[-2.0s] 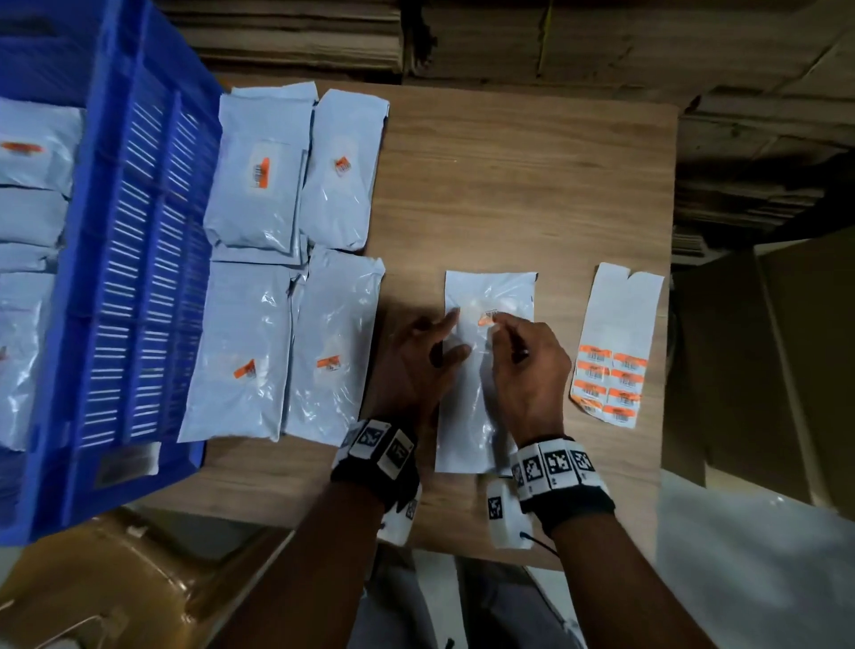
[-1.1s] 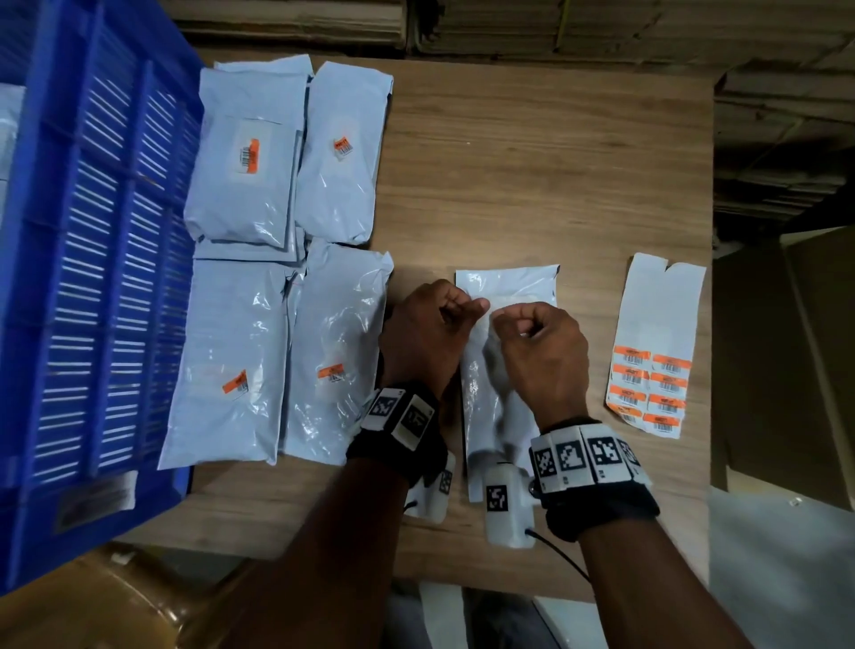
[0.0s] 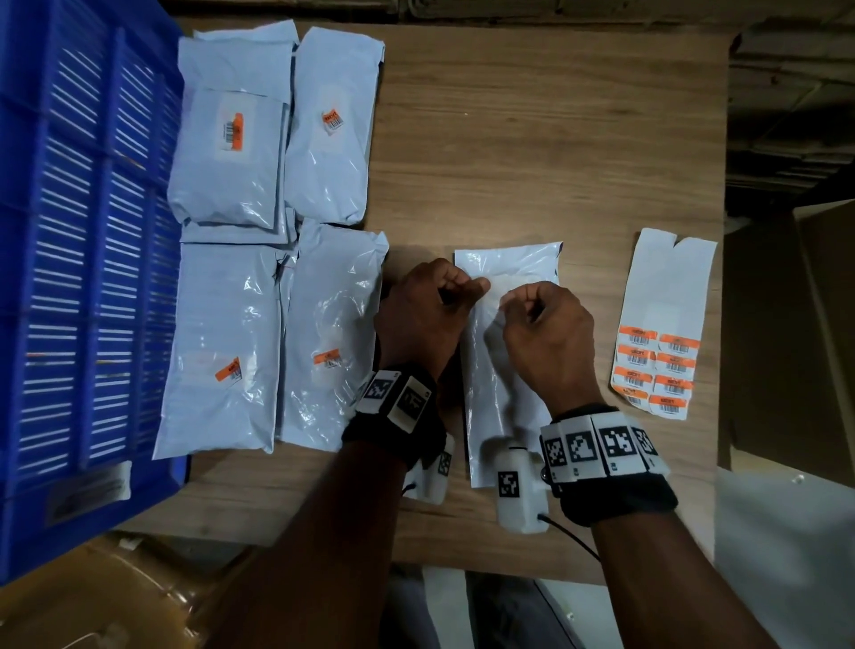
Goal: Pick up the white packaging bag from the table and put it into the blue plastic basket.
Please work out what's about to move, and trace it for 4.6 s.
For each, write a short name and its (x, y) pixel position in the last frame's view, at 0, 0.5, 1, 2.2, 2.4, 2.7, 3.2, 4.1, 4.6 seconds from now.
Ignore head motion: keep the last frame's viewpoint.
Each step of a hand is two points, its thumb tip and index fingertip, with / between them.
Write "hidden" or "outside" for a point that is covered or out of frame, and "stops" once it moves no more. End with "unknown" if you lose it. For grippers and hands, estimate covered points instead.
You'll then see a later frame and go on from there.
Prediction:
small orange barcode sticker: hidden (514, 309) (523, 314) (546, 302) (548, 301) (549, 304) (533, 293) (592, 298) (694, 322)
left hand: (487, 276)/(466, 287) (486, 276)/(467, 288) (488, 276)/(468, 288) (511, 315)/(528, 301) (512, 308)/(519, 296) (509, 300)/(515, 288) (514, 307)/(522, 285) (516, 298)/(500, 273) (552, 328)/(537, 286)
right hand: (517, 300)/(503, 305) (526, 312)/(515, 313) (535, 324)/(529, 328) (562, 314)/(541, 302) (562, 310)/(543, 297) (560, 309)/(555, 302) (560, 308)/(538, 293) (601, 293)/(592, 298) (716, 322)/(703, 311)

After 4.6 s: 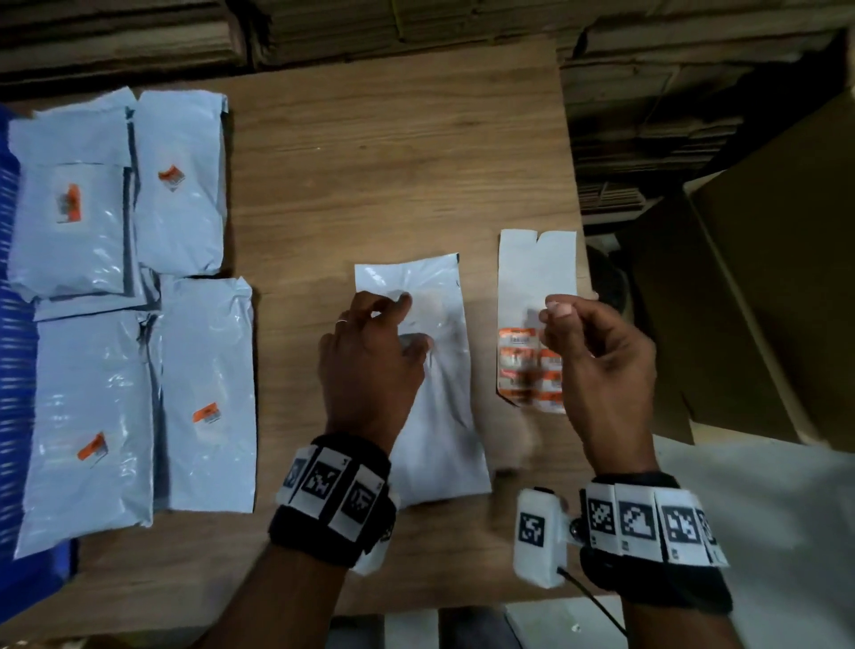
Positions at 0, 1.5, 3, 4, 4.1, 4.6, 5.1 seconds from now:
small orange barcode sticker: (545, 314) (644, 258) hidden hidden hidden hidden hidden
left hand: (429, 342)/(409, 303) (427, 340)/(423, 304) (532, 350)/(519, 345) (542, 344)/(519, 336) (537, 344)/(518, 338) (539, 344)/(520, 339) (530, 354)/(518, 342)
right hand: (567, 311)/(554, 302) (663, 243)/(655, 237) (560, 345)/(553, 349) (558, 339)/(552, 344) (554, 341)/(549, 341) (556, 351)/(554, 346) (559, 348)/(555, 346)

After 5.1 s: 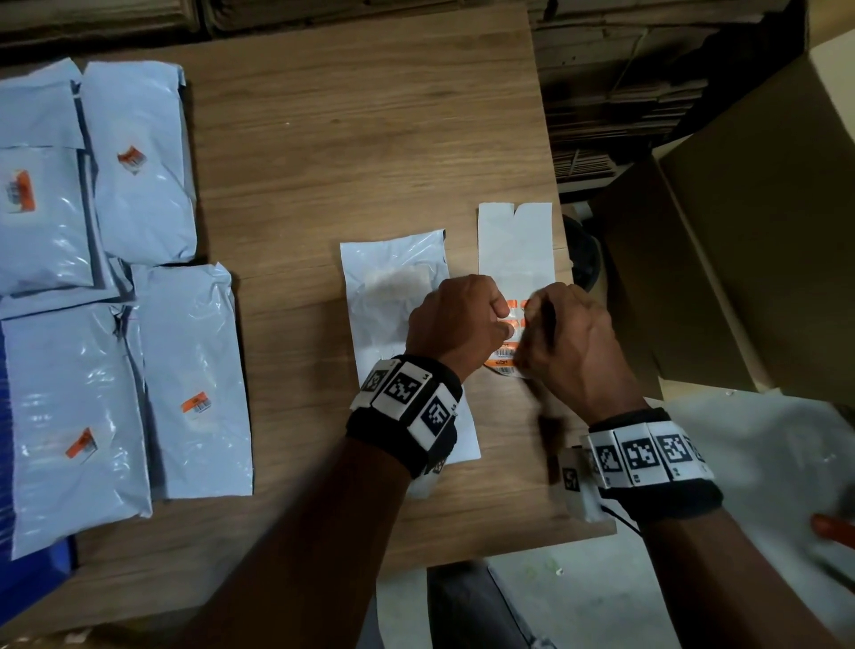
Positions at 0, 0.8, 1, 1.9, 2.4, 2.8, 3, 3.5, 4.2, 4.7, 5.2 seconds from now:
orange barcode sticker: hidden (545, 306) (557, 304) (604, 310) (556, 320) (518, 330) (503, 332) (483, 330) (453, 360) (410, 318) (378, 307)
left hand: (512, 326)/(500, 315) (510, 322)/(501, 307) (511, 322)/(502, 307) (503, 319)/(505, 316) (515, 322)/(528, 317) (487, 341)/(512, 331) (466, 340)/(494, 333) (461, 329)/(476, 319) (436, 356)/(460, 349) (366, 314)/(372, 304) (362, 315)/(375, 321)
right hand: (539, 319)/(535, 317) (564, 307)/(556, 313) (575, 306)/(565, 310) (616, 316)/(610, 319) (576, 328)/(567, 328) (527, 337)/(521, 334) (522, 337)/(509, 323) (505, 354)/(485, 320) (478, 353)/(477, 351) (423, 319)/(423, 320) (400, 305)/(403, 305)

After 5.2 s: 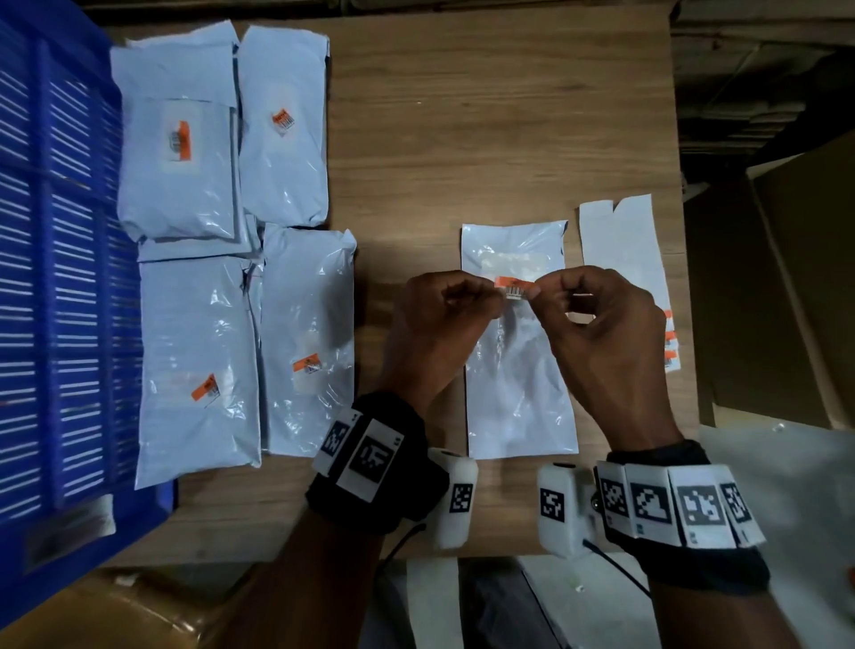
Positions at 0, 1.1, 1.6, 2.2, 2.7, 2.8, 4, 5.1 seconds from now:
orange barcode sticker: (513, 288) (509, 266) (511, 267) (512, 268) (514, 269) (512, 269) (517, 271) hidden
left hand: (500, 294)/(507, 301) (498, 267)/(486, 277) (500, 271)/(486, 283) (507, 262)/(475, 282) (490, 255)/(468, 280) (498, 253)/(469, 279) (477, 266)/(456, 279) unknown
right hand: (539, 288)/(540, 289) (538, 264)/(531, 269) (539, 267)/(533, 272) (540, 257)/(553, 263) (546, 254)/(553, 267) (542, 256)/(552, 267) (568, 262)/(566, 256) unknown

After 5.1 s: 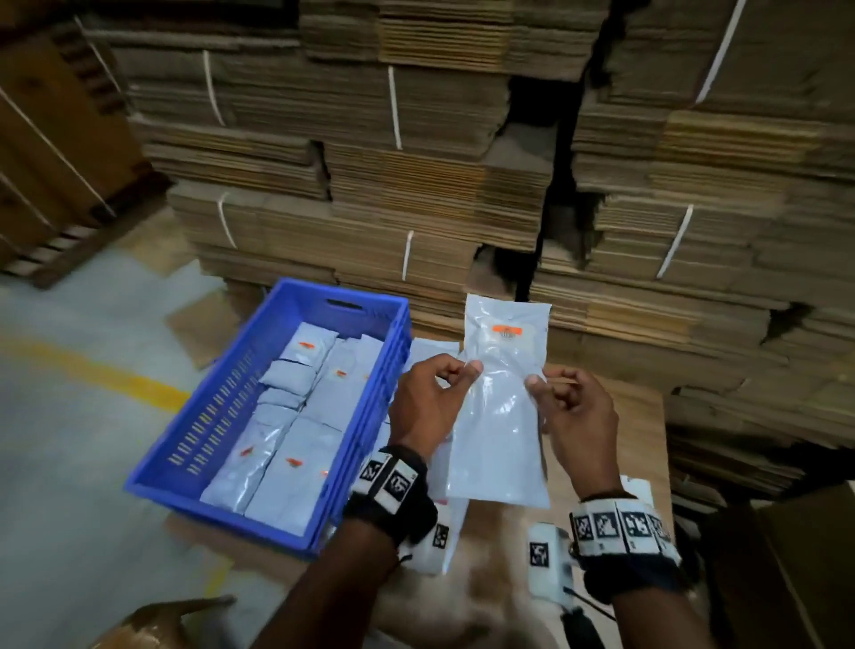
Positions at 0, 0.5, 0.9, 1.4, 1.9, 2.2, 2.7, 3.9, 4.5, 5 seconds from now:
white packaging bag: (501, 401) (318, 372) (286, 400) (253, 447) stops
white packaging bag: (448, 515) (448, 515) (448, 515) (448, 515) (448, 515) (448, 515) (448, 515) (448, 515) (457, 495) (529, 517)
orange barcode sticker: (506, 332) (348, 326) (312, 362) (270, 411) hidden hidden hidden (268, 407) stops
small orange barcode sticker: (438, 502) (438, 502) (438, 502) (438, 502) (438, 502) (438, 502) (438, 502) (438, 502) (454, 509) (530, 534)
left hand: (478, 361)/(465, 379) (310, 349)/(301, 356) (278, 378)/(271, 371) (236, 387)/(245, 381) (243, 397)/(248, 392) (259, 409)/(263, 408) (280, 392)/(276, 384) (434, 470)/(426, 463) (445, 464)/(440, 463) (521, 489)/(512, 475)
right hand: (532, 379)/(543, 376) (349, 362)/(366, 355) (309, 401)/(313, 403) (271, 444)/(271, 448) (272, 441)/(278, 446) (321, 433)/(336, 432) (313, 403)/(325, 403) (477, 504)/(470, 503) (483, 494)/(476, 495) (566, 522)/(559, 519)

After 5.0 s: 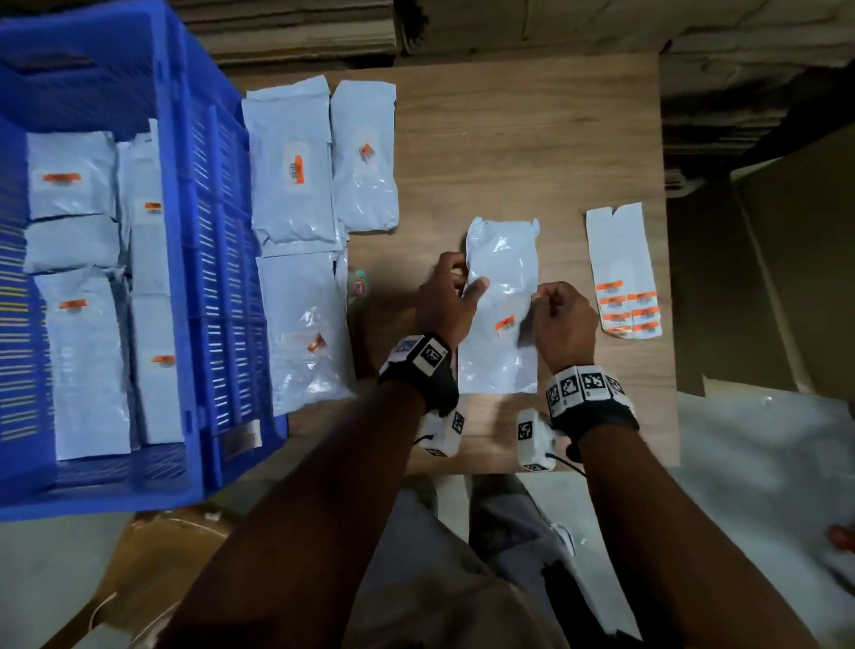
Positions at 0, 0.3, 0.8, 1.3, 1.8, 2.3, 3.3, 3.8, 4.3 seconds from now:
small orange barcode sticker: (505, 324) (508, 320) (505, 322) (505, 322) (505, 322) (505, 322) (507, 321) (515, 323) (525, 322)
left hand: (484, 279)/(467, 263) (478, 279)/(457, 266) (499, 283)/(501, 266) (497, 281)/(500, 267) (482, 298)/(503, 278) (483, 334)/(495, 286) stops
right hand: (545, 296)/(536, 295) (542, 288)/(537, 289) (539, 299)/(531, 301) (523, 329)/(517, 320) (504, 340)/(504, 333) (507, 339)/(505, 335) (512, 332)/(517, 339) (525, 329)/(527, 336) (535, 324)/(542, 333)

